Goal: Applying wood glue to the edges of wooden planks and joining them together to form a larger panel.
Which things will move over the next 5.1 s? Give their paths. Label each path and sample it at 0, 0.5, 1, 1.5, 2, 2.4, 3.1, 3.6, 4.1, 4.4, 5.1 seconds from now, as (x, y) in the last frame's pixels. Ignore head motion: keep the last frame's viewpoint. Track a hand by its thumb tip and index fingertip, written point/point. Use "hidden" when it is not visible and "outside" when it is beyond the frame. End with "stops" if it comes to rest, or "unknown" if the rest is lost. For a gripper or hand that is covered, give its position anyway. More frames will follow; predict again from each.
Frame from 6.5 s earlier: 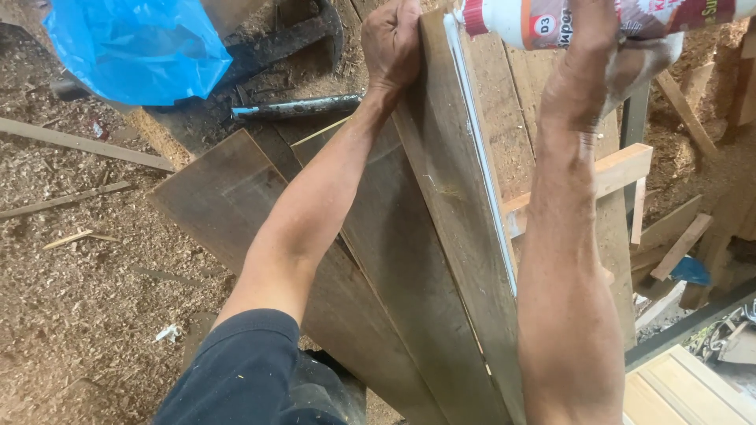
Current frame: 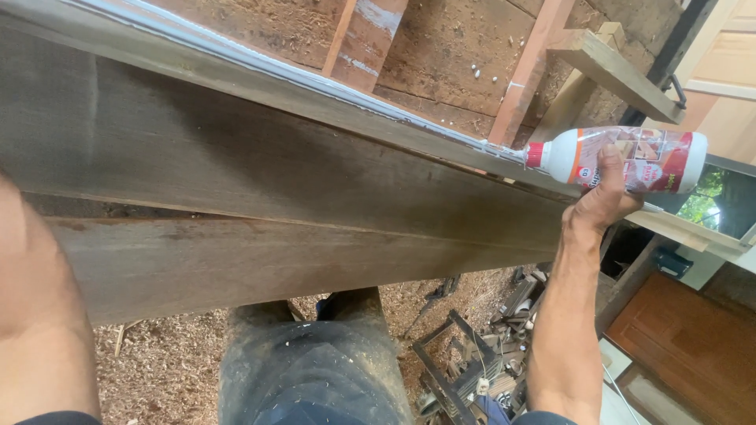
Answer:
white glue bottle with red nozzle: (620, 159) (629, 172) (575, 144) (567, 193) (520, 248) (474, 243) (544, 239) (574, 224) (603, 202) (576, 203) (554, 219)
long grey-brown wooden plank: hidden hidden (355, 130) (398, 129) hidden hidden (513, 125) (584, 167) (639, 149) (630, 153) (582, 151)
right hand: (608, 152)/(640, 148) (614, 164)/(644, 161) (566, 133)/(597, 124) (585, 190)/(574, 162) (541, 248)/(525, 235) (499, 239)/(473, 235) (563, 248)/(538, 224) (594, 232)/(572, 216) (610, 203)/(606, 181) (590, 209)/(574, 172) (556, 214)/(554, 201)

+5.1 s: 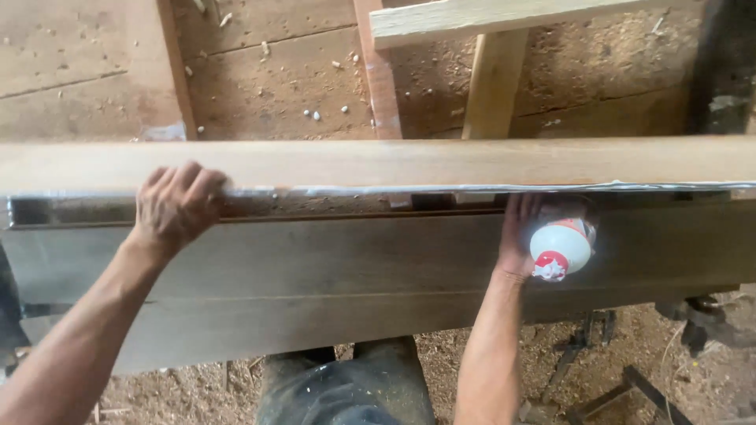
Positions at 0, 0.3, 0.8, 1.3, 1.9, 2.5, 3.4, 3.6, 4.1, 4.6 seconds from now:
white glue bottle with red nozzle: (563, 240) (570, 235) (568, 204) (585, 258) (567, 243) (580, 194) (494, 324) (508, 274) (454, 339) outside
long grey-brown wooden plank: (378, 168) (396, 164) (405, 138) (387, 178) (336, 192) (292, 178) (298, 188) stops
long grey-brown wooden plank: (372, 256) (372, 256) (372, 256) (372, 256) (372, 256) (372, 256) (386, 244) (393, 183) (383, 180) (330, 192)
long grey-brown wooden plank: (366, 319) (366, 319) (366, 319) (366, 319) (366, 319) (366, 319) (366, 319) (366, 319) (366, 319) (362, 278)
left hand: (211, 181)/(219, 187) (204, 186)/(212, 182) (217, 186)/(213, 183) (251, 245)/(261, 229) (252, 207)/(255, 203) (263, 162)/(265, 133) (282, 245)/(250, 237) (278, 197)/(234, 197) (276, 181)/(255, 171) (297, 319)/(295, 297)
right hand: (564, 231)/(557, 212) (568, 220)/(558, 188) (603, 219)/(569, 166) (617, 278)/(582, 240) (549, 234)/(585, 244) (604, 208)/(579, 185) (515, 335)/(510, 314) (526, 294)/(519, 259) (476, 357)/(452, 319) outside

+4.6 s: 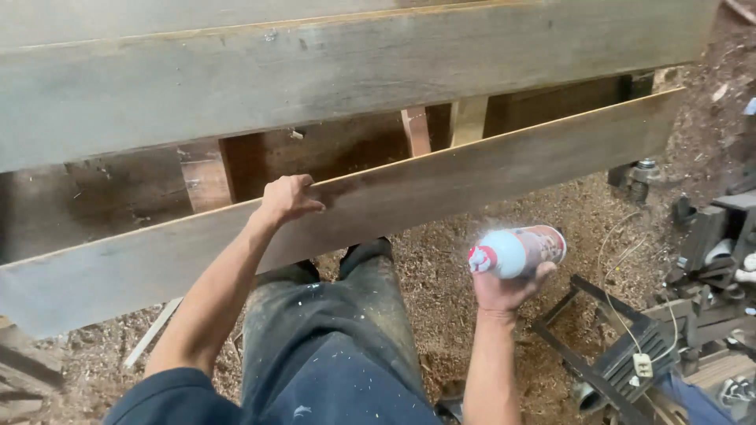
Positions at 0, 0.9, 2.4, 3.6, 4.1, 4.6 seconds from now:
white glue bottle with red nozzle: (520, 250) (429, 239) (344, 200) (332, 213) (335, 207) (338, 216)
long grey-brown wooden plank: (348, 210) (326, 201) (336, 192) stops
left hand: (321, 208)/(313, 191) (260, 255)/(256, 241) (370, 228)/(338, 183) (342, 226)/(334, 191) (346, 249)/(329, 199) (347, 241)/(336, 210)
right hand: (555, 259)/(522, 234) (399, 239)/(428, 224) (318, 210)/(347, 170) (320, 229)/(323, 199) (340, 212)/(341, 191) (339, 218)/(340, 197)

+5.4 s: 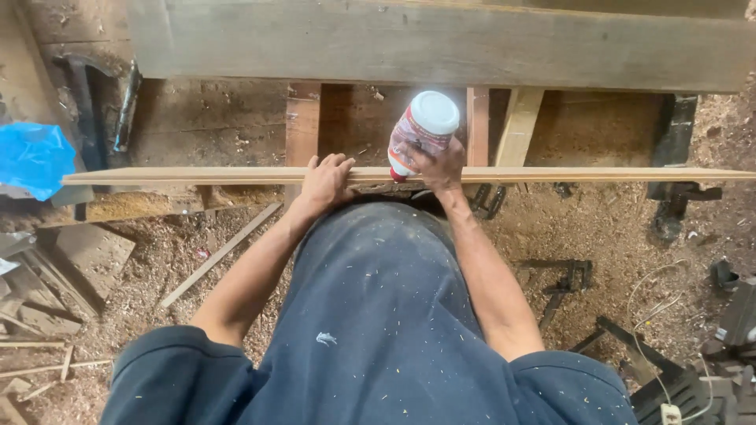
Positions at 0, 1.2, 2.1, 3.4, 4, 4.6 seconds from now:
white glue bottle with red nozzle: (423, 132) (494, 138) (552, 132) (700, 132) outside outside
long grey-brown wooden plank: (384, 175) (408, 193) stops
left hand: (351, 194)/(354, 164) (398, 187)/(389, 139) (577, 142)/(560, 111) (719, 146)/(722, 113) outside outside
right hand: (399, 141)/(418, 135) (469, 144)/(492, 138) (535, 139)/(551, 139) (672, 131)/(691, 125) (740, 132)/outside outside

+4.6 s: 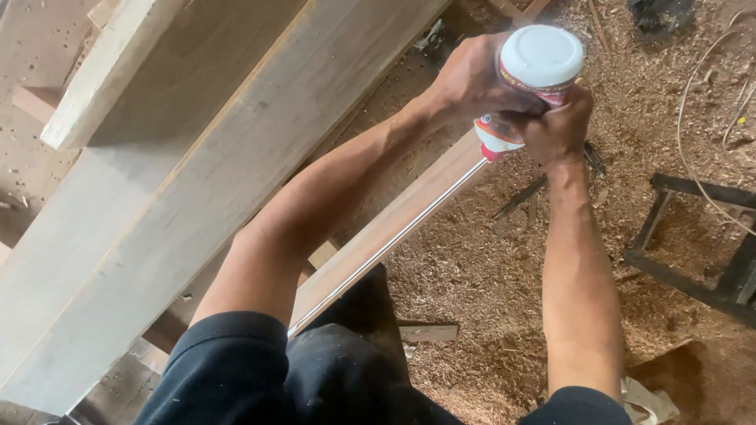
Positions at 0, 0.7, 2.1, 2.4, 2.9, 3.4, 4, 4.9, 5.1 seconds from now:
white glue bottle with red nozzle: (526, 85) (605, 28) (409, 179) (312, 261) (223, 339) (172, 384) outside outside outside
left hand: (542, 110)/(539, 46) (627, 40)/outside (423, 196)/(406, 152) (319, 277)/(305, 238) (206, 368)/(203, 332) (176, 394)/(159, 368) outside outside outside
right hand: (508, 99)/(514, 76) (576, 21)/outside (406, 193)/(402, 172) (318, 260)/(312, 253) (242, 335)/(233, 326) (179, 391)/(166, 382) outside outside outside

